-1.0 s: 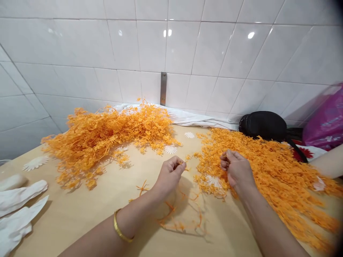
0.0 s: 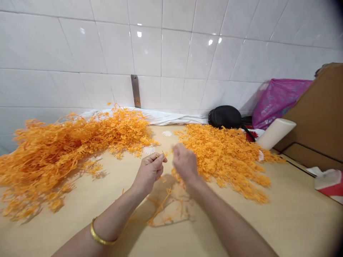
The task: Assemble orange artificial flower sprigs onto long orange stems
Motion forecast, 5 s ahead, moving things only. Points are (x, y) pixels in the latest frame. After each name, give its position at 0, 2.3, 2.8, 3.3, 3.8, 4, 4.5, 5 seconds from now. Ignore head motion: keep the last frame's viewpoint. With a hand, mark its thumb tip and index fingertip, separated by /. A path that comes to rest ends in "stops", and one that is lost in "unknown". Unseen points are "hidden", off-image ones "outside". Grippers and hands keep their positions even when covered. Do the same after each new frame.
long orange stem with flower sprigs: hidden hidden hidden hidden (136, 139) (140, 153) (143, 154) (143, 155)
right hand: (182, 145)/(180, 151) (172, 159)/(171, 162) (170, 160)/(171, 162) (162, 157)/(160, 159) (149, 143)/(149, 147) (159, 165)/(154, 167) (161, 165)/(161, 170) (149, 138)/(155, 148)

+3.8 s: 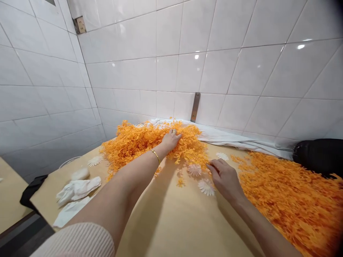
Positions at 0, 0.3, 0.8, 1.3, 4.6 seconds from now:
long orange stem with flower sprigs: (192, 156) (194, 172) (198, 174) (196, 175) outside
left hand: (175, 138)/(182, 134) (172, 134)/(177, 130) (168, 138)/(174, 132) (179, 160)/(185, 160) (186, 177)/(184, 178)
right hand: (210, 166)/(207, 170) (218, 197)/(211, 197) (221, 199)/(219, 205) (207, 160)/(212, 172) outside

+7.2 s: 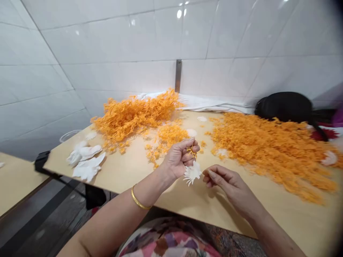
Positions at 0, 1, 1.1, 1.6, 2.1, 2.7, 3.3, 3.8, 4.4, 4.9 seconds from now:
long orange stem with flower sprigs: (170, 141) (165, 135) (165, 133) (159, 135) (159, 133) (160, 130) (167, 141) (166, 142) (179, 151) (194, 153)
white daisy-shaped fabric flower: (192, 173) (248, 142) stops
left hand: (194, 140)/(194, 145) (198, 142)/(197, 139) (187, 148)/(183, 144) (174, 147)/(175, 148) unknown
right hand: (208, 171)/(205, 178) (228, 144)/(225, 138) (217, 145)/(213, 139) (189, 136)/(187, 131) (180, 122)/(173, 119) (195, 101)/(193, 103) (203, 158)/(202, 162) (214, 173)/(212, 164) (201, 165)/(196, 162) (215, 172)/(210, 166)

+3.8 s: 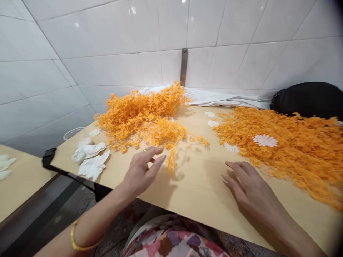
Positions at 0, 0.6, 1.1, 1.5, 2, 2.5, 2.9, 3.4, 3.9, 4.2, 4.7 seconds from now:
long orange stem with flower sprigs: (171, 141) (186, 152) (203, 154) (205, 156) (193, 136) (191, 135) (191, 135) (190, 135) (189, 135) (191, 135) (186, 133)
left hand: (164, 157)/(165, 152) (202, 169)/(206, 172) (214, 164)/(211, 168) (223, 163)/(221, 167) (211, 142)/(209, 141) (208, 140)/(206, 141) (210, 139)/(207, 143) (206, 137)/(203, 141) (203, 135)/(200, 139) (205, 136)/(201, 140) (201, 134)/(199, 136)
right hand: (226, 176)/(222, 165) (212, 168)/(206, 164) (228, 176)/(221, 168) (229, 176)/(223, 180) (244, 142)/(238, 143) (208, 135)/(209, 143) (245, 117)/(242, 125) (211, 134)/(212, 138) (223, 126)/(223, 135) (222, 126)/(223, 134) (205, 136)/(204, 138)

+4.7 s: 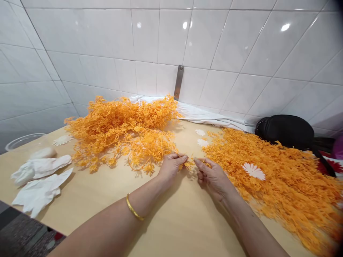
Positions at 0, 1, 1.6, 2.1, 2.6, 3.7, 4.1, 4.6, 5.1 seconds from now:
long orange stem with flower sprigs: (174, 153) (173, 154) (174, 159) (180, 159) (186, 159) (175, 157) (179, 162) stops
left hand: (190, 157)/(188, 159) (182, 151)/(187, 155) (186, 151)/(189, 161) (198, 162)/(198, 175) (199, 165)/(201, 170) (190, 157)/(186, 159) (197, 165)/(192, 168) (202, 165)/(195, 169) (203, 170)/(199, 173)
right hand: (195, 161)/(194, 161) (198, 162)/(200, 168) (181, 174)/(188, 182) (226, 154)/(225, 147) (201, 163)/(199, 168) (198, 168)/(195, 176) (193, 161)/(194, 164) (223, 147)/(222, 156) (209, 156)/(207, 152)

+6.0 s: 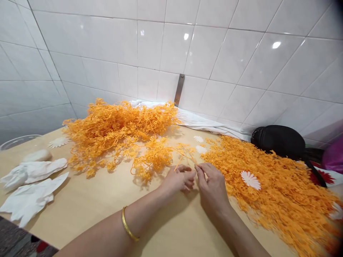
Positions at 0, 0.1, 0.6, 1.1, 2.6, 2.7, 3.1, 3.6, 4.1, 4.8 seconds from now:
long orange stem with flower sprigs: (180, 164) (179, 164) (174, 167) (174, 170) (169, 164) (169, 164) (171, 168) (174, 171) (174, 171) (178, 176)
left hand: (197, 174)/(194, 174) (190, 163)/(188, 166) (186, 164)/(184, 163) (190, 168)/(187, 170) (180, 157)/(179, 160) (181, 158)/(180, 160) (186, 160)/(184, 162) (186, 160)/(183, 164) (191, 168)/(190, 171) (199, 171)/(198, 176)
right hand: (197, 169)/(193, 175) (194, 172)/(191, 177) (187, 178)/(184, 178) (190, 169)/(187, 172) (195, 170)/(197, 184) (201, 165)/(202, 174) (190, 168)/(191, 174) (200, 177)/(194, 173) (216, 164)/(215, 165) (216, 154)/(218, 162)

